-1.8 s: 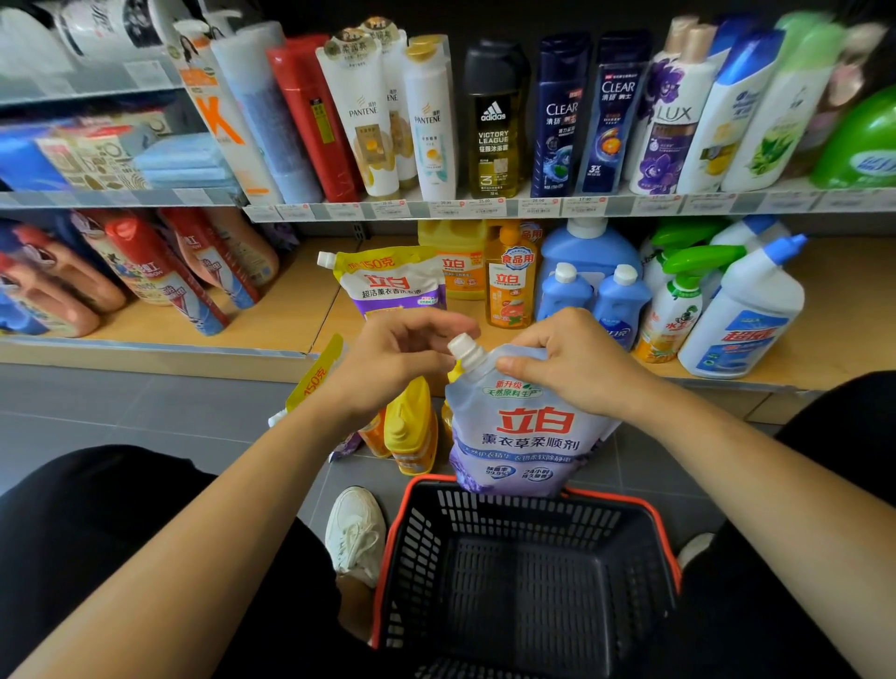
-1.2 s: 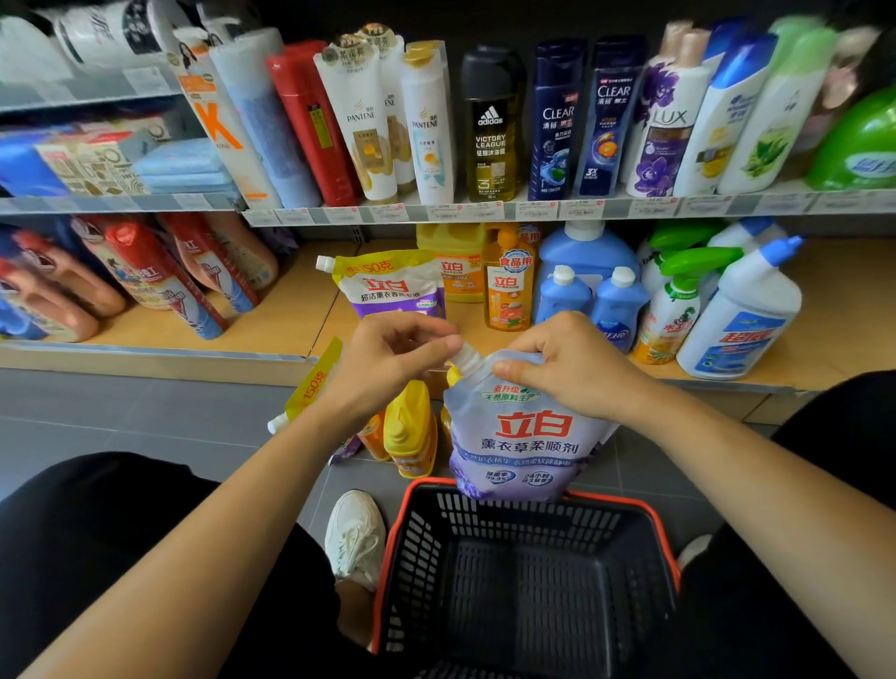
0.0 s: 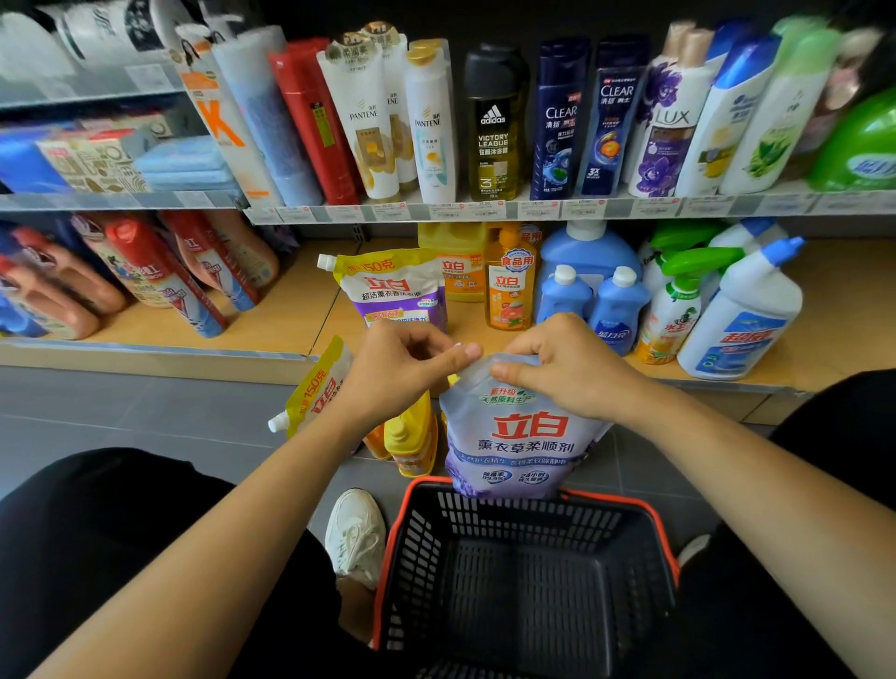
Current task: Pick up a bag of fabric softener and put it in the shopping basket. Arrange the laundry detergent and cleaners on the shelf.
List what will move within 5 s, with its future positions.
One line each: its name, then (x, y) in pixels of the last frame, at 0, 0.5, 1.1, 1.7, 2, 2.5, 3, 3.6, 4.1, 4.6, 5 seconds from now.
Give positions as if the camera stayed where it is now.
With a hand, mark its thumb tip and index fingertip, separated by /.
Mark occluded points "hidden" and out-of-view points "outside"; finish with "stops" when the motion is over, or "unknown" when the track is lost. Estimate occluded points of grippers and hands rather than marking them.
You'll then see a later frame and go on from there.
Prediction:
lavender fabric softener pouch: (522, 427) (526, 420) (529, 419) (524, 424) (533, 395) (565, 405) (507, 528) (497, 565) stops
yellow and purple detergent pouch: (395, 290) (395, 290) (395, 290) (395, 290) (395, 290) (395, 290) (395, 290) (395, 290) (395, 290) (384, 288) (351, 260)
left hand: (474, 348)/(466, 355) (452, 346)/(459, 320) (444, 339)/(441, 328) (463, 351)/(470, 329) (454, 396)/(446, 356) (471, 432)/(458, 429) (443, 524)/(419, 507) (448, 517)/(445, 518) (382, 347)/(374, 347) (368, 303)/(363, 297) (345, 281)/(340, 277)
right hand: (488, 359)/(514, 372) (500, 345)/(509, 358) (500, 343)/(513, 355) (495, 351)/(511, 360) (539, 322)/(528, 321) (631, 334)/(624, 353) (588, 522)/(588, 522) (522, 525)/(523, 508) (462, 341)/(463, 329) (426, 319)/(440, 298) (406, 298)/(409, 290)

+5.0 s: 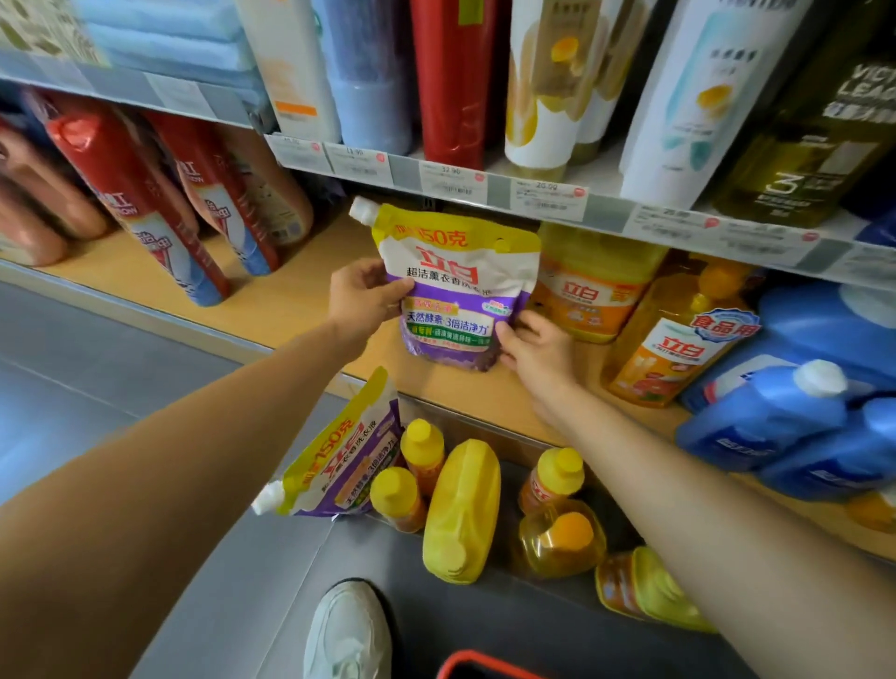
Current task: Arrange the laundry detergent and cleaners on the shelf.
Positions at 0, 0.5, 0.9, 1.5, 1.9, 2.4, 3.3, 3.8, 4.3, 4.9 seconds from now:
yellow and purple detergent pouch: (455, 287) (411, 211) stops
yellow and purple detergent pouch: (347, 455) (347, 455) (349, 458) (302, 388) (389, 300) (389, 319) (393, 292) (389, 288) (381, 303) (381, 303)
small yellow and orange bottle: (424, 455) (424, 455) (419, 461) (416, 458) (464, 397) (498, 346) (516, 286) (490, 263) (504, 273) (504, 273)
small yellow and orange bottle: (399, 500) (399, 500) (399, 500) (399, 500) (399, 500) (399, 500) (399, 500) (399, 500) (402, 503) (408, 474)
left hand: (409, 281)/(403, 273) (386, 326)/(382, 314) (337, 464)/(329, 451) (290, 314)/(275, 301) (369, 218)/(360, 208) (364, 256)/(364, 216) (389, 376)/(434, 329) (392, 380)/(426, 327) (402, 534)/(428, 495) (409, 462)/(415, 432)
right hand: (498, 329)/(503, 314) (458, 368)/(499, 306) (413, 449)/(412, 421) (429, 437)/(426, 408) (514, 345)/(512, 316) (517, 291)/(523, 260) (508, 312)/(528, 294) (482, 297)/(497, 281) (469, 474)/(458, 437) (546, 481)/(542, 443)

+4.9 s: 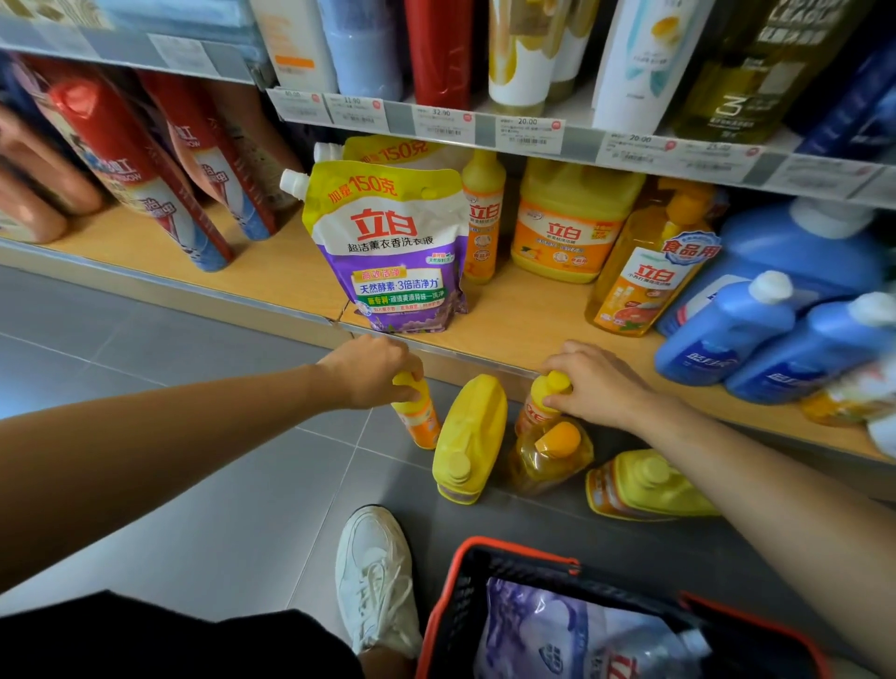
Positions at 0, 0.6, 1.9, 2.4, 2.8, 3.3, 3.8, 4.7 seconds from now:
small yellow and orange bottle: (416, 410) (432, 375) (491, 262) (453, 275) (452, 277) (472, 266) stops
small yellow and orange bottle: (543, 402) (564, 332) (536, 252) (502, 231) (480, 228) (478, 200) stops
large yellow cleaner jug: (571, 221) (571, 221) (571, 221) (571, 221) (571, 221) (566, 218) (550, 255) (617, 311)
left hand: (418, 392)/(421, 368) (435, 350)/(432, 326) (512, 259)/(480, 214) (472, 278)/(428, 230) (469, 282)/(425, 234) (487, 272)/(450, 215) (488, 276)/(447, 223) (580, 350)/(553, 281)
right hand: (540, 401)/(535, 370) (574, 280)/(575, 249) (527, 276)/(542, 249) (500, 258)/(520, 228) (493, 258)/(507, 227) (547, 247)/(582, 173) (559, 274)/(557, 269) (649, 243)/(640, 267)

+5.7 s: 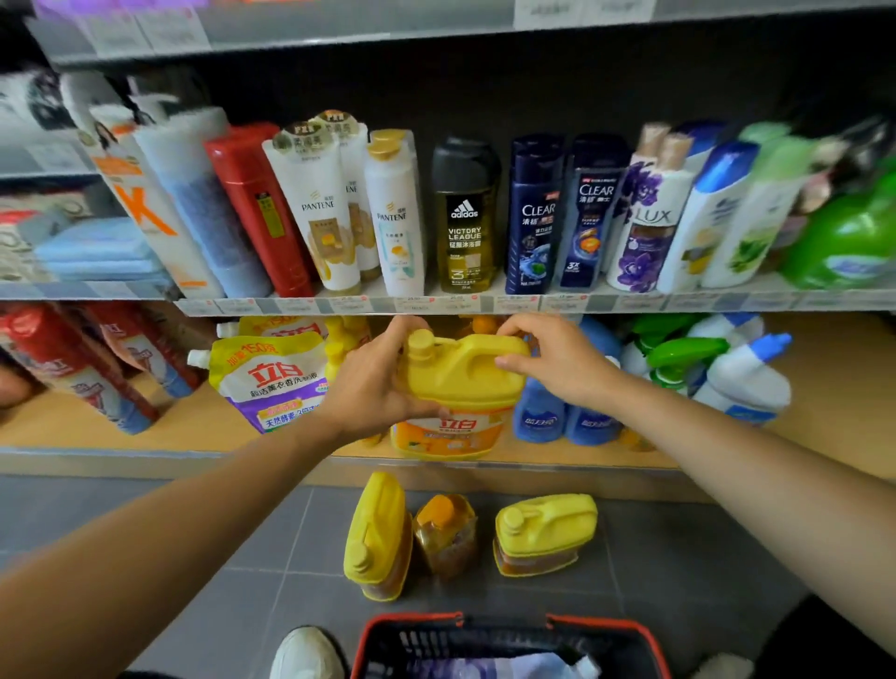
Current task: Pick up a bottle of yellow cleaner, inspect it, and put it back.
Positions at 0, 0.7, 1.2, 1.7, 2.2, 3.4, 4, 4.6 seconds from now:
large yellow cleaner jug: (456, 395) (563, 521) (584, 540) (562, 518) (560, 524) (529, 422) (518, 453) (527, 480)
left hand: (454, 414)/(428, 335) (543, 505)/(527, 434) (533, 507)/(552, 471) (525, 471)/(511, 429) (527, 486)/(526, 454) (476, 454)/(474, 427) (535, 496)/(481, 392) (548, 475)/(517, 398)
right hand: (494, 359)/(496, 343) (553, 472)/(578, 452) (575, 500)/(595, 476) (548, 480)/(576, 470) (561, 478)/(578, 461) (620, 366)/(642, 388) (548, 487)/(547, 387) (527, 544)/(534, 429)

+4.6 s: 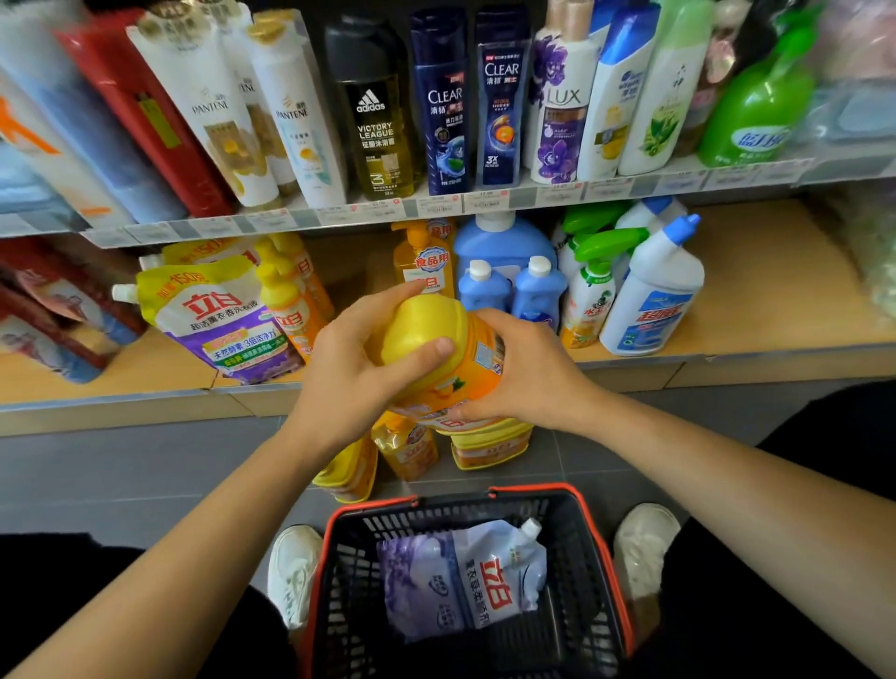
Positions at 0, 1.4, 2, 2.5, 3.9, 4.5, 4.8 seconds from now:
large yellow cleaner jug: (440, 358) (454, 333) (460, 302) (439, 301) (366, 298) (361, 292) (353, 284)
left hand: (444, 342)/(424, 284) (404, 332)/(409, 273) (420, 388)/(429, 370) (400, 365)/(377, 359) (385, 299)/(357, 261) (359, 328)/(355, 255) (373, 325)/(359, 285)
right hand: (442, 413)/(452, 318) (445, 375)/(473, 296) (475, 313)/(493, 272) (478, 320)/(517, 234) (473, 316)/(474, 265) stops

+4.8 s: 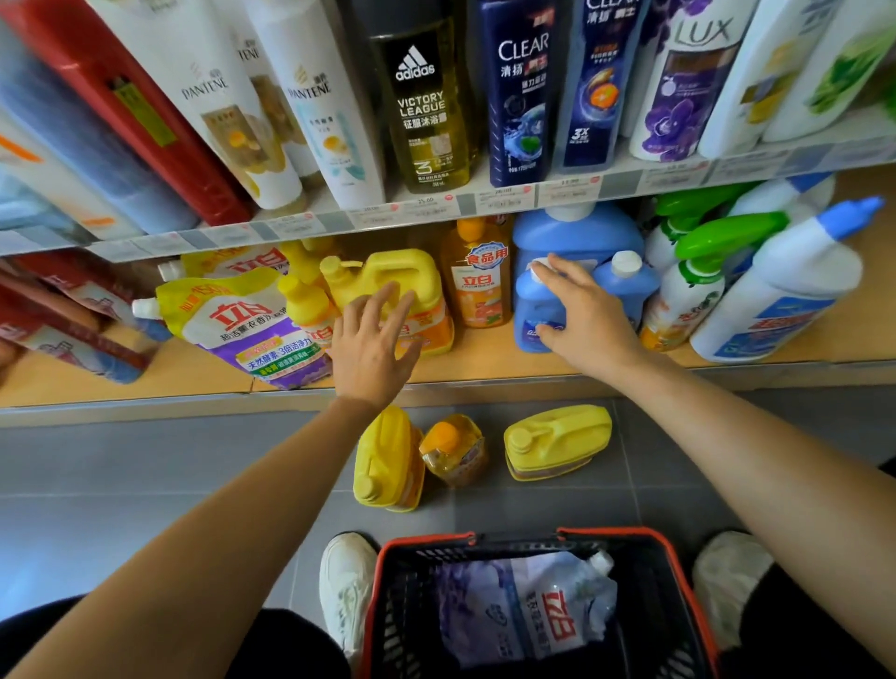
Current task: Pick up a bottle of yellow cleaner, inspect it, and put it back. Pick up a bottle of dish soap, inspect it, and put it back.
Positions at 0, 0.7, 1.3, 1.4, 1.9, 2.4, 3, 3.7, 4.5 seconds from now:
large yellow cleaner jug: (396, 301) (399, 274) (382, 273) stops
orange dish soap pump bottle: (477, 274) (477, 274) (486, 274) (488, 275) (488, 287) (471, 297) (498, 461) (514, 476) (599, 583)
left hand: (419, 336)/(402, 290) (420, 300)/(401, 257) (487, 289)/(443, 248) (483, 293)/(443, 261) (498, 303)/(452, 275) (484, 301)/(427, 267) (461, 381)/(456, 301) (479, 387)/(465, 357) (483, 373)/(484, 321)
right hand: (543, 324)/(537, 263) (542, 327)/(537, 263) (546, 323)/(537, 263) (545, 323)/(537, 262) (549, 327)/(548, 259) (547, 324)/(541, 260) (484, 418)/(483, 334) (535, 416)/(536, 328) (560, 458)/(533, 367)

